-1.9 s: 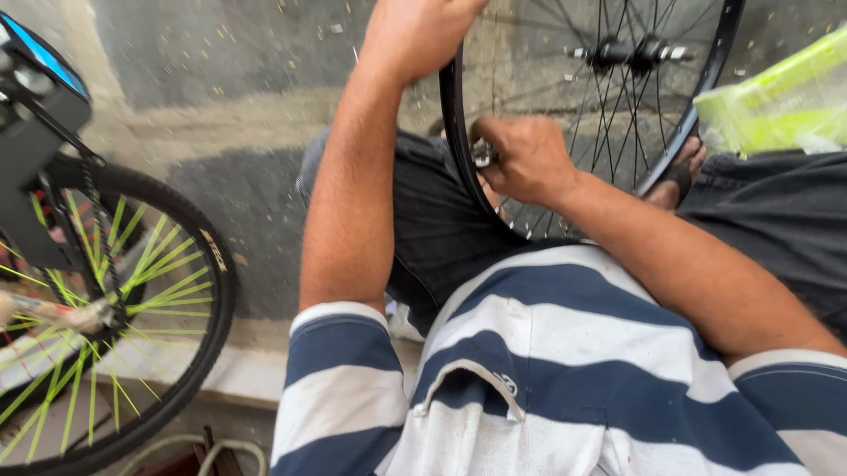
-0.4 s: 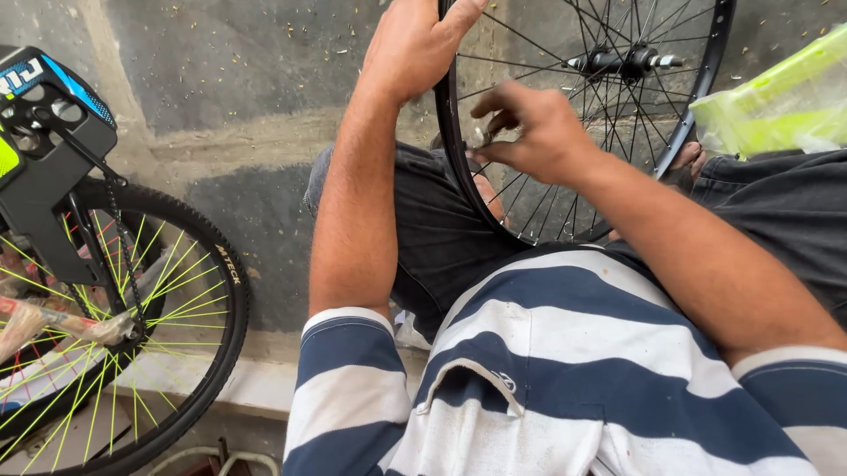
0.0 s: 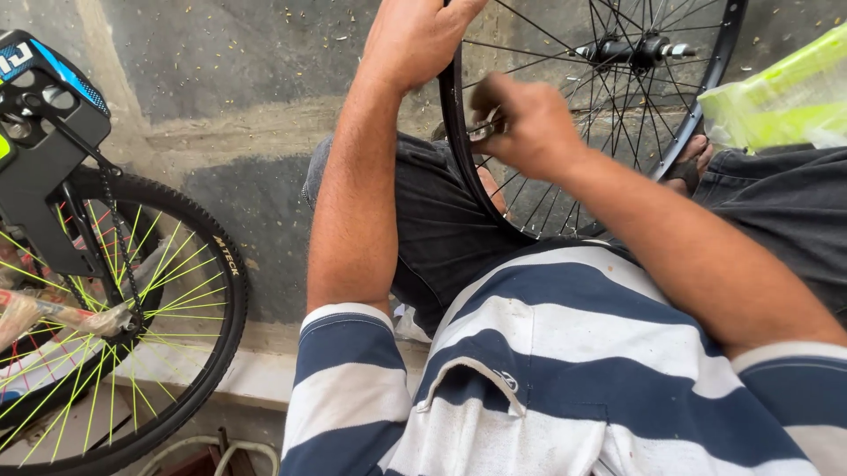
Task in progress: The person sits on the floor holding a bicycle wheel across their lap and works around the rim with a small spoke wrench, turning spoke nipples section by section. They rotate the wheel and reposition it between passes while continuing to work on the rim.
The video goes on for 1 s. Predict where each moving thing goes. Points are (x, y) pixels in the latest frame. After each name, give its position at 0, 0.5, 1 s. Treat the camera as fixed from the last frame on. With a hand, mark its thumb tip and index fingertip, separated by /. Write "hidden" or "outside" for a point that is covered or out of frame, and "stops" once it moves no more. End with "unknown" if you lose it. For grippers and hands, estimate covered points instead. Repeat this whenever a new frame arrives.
right hand: (480, 150)/(487, 110) (490, 149)/(486, 114) (477, 153)/(487, 132)

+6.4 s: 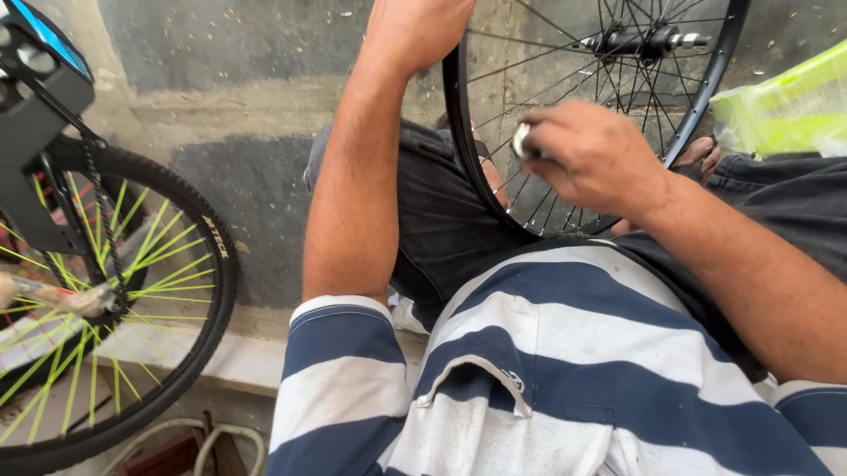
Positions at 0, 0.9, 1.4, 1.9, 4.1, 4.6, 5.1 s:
small round metal spoke wrench: (524, 141) (477, 134) (482, 136) (485, 132) (487, 142) (512, 108) (482, 115)
left hand: outside/(445, 6) outside outside/(445, 9) outside/(444, 10) unknown
right hand: (529, 164)/(533, 144) (485, 127)/(481, 113) (489, 158)/(489, 130) (483, 155)/(477, 127) (488, 154)/(488, 135) (510, 130)/(519, 105) (497, 124)/(496, 116)

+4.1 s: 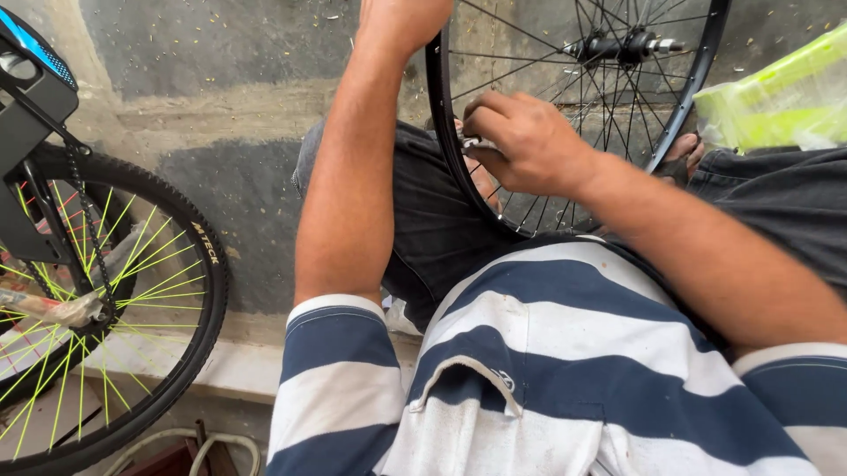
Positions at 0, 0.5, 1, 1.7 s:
small round metal spoke wrench: (474, 143) (497, 108) (467, 115) (465, 125)
right hand: (475, 154)/(474, 136) (496, 130)/(503, 105) (483, 124)/(481, 116) (468, 136)/(471, 110)

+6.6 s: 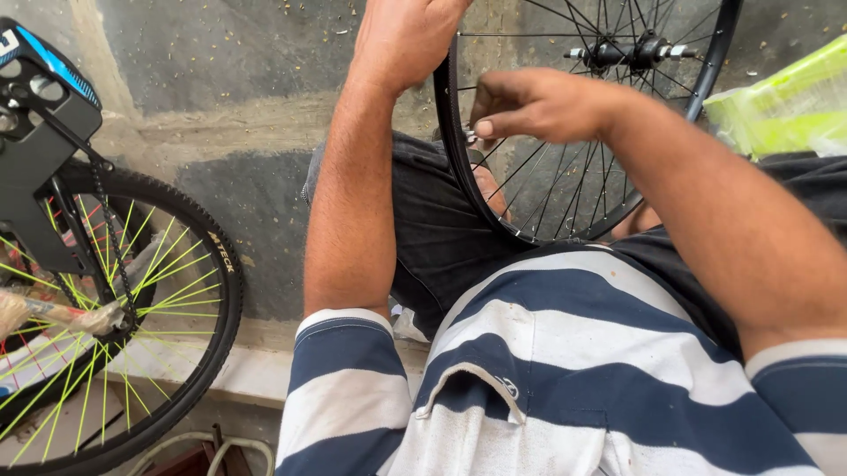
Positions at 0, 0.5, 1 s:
left hand: outside outside/(446, 12) outside/(444, 20)
right hand: (475, 145)/(480, 126) (473, 152)/(461, 130) (477, 144)/(485, 131)

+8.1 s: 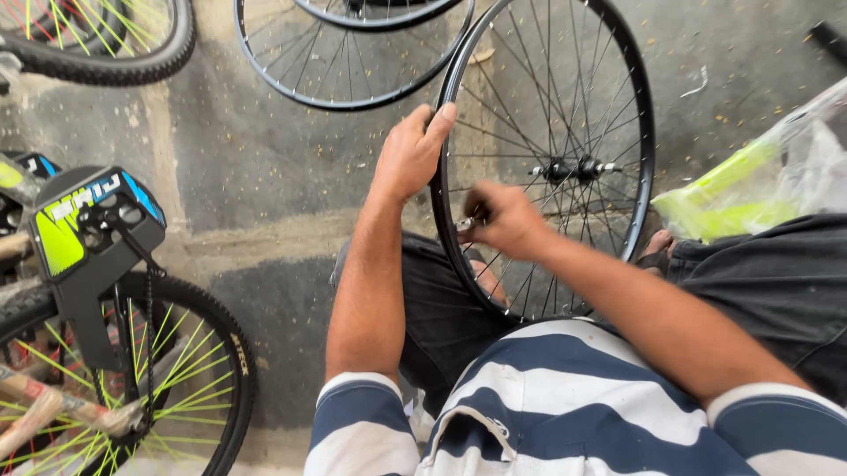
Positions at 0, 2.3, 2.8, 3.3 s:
right hand: (463, 238)/(471, 214) (467, 243)/(470, 227) (468, 235)/(452, 209) (489, 272)/(488, 263)

